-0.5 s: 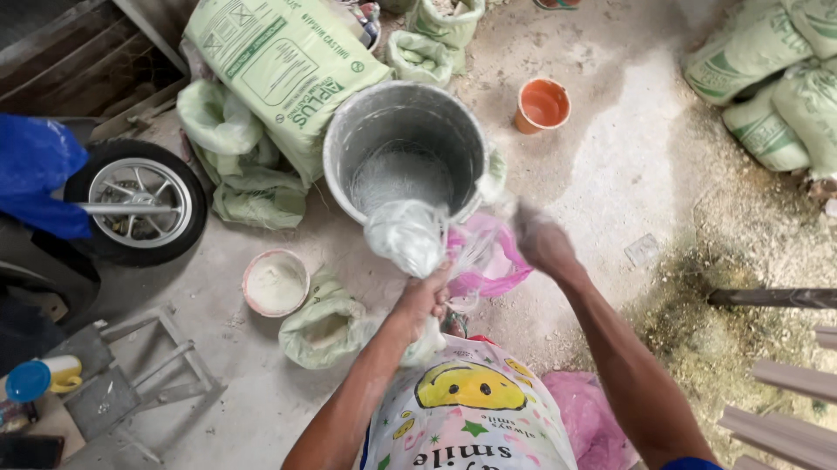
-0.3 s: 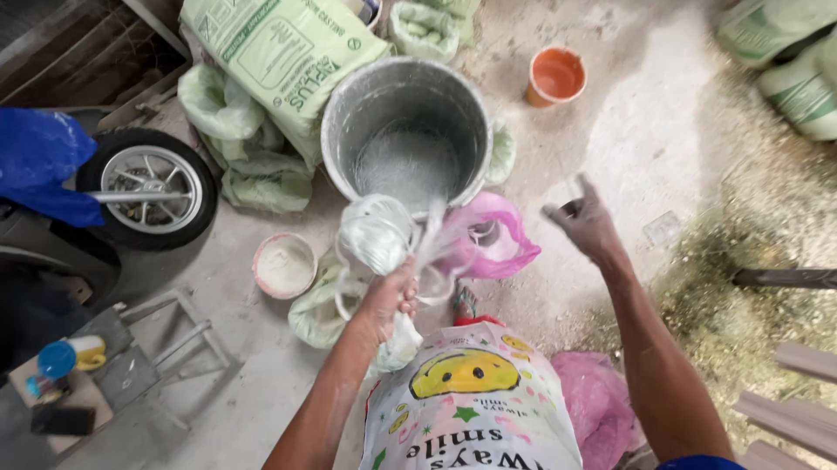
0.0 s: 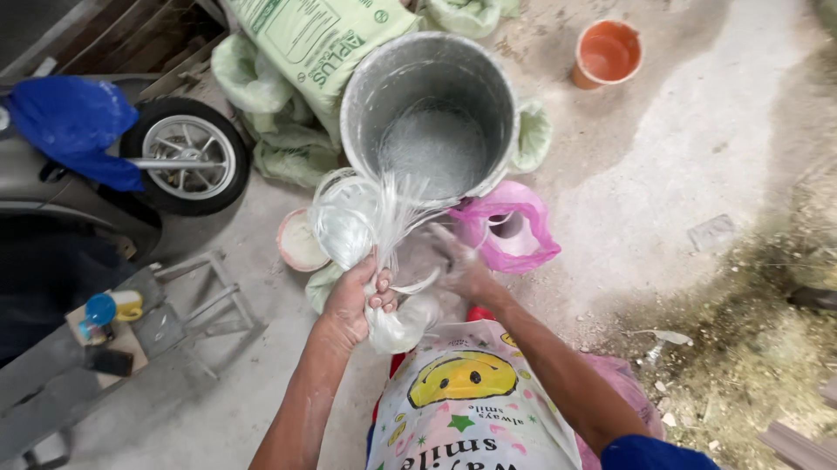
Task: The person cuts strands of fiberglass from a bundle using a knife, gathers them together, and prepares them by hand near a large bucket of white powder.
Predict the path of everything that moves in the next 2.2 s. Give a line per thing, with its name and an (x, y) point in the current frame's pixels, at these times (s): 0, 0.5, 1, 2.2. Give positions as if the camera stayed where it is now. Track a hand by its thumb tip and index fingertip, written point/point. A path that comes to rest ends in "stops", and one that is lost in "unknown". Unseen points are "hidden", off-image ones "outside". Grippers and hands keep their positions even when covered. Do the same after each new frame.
white fiberglass bundle: (358, 238) (276, 303) (324, 351) (210, 371)
small tuft of fiberglass strands: hidden (500, 158) (462, 117) (353, 238)
left hand: (377, 254)/(382, 282) (301, 341)/(321, 325) (347, 416)/(339, 417) (204, 358)/(220, 375)
right hand: (420, 295)/(428, 233) (540, 172)/(544, 167) (481, 151)/(504, 112) (249, 405)/(243, 318)

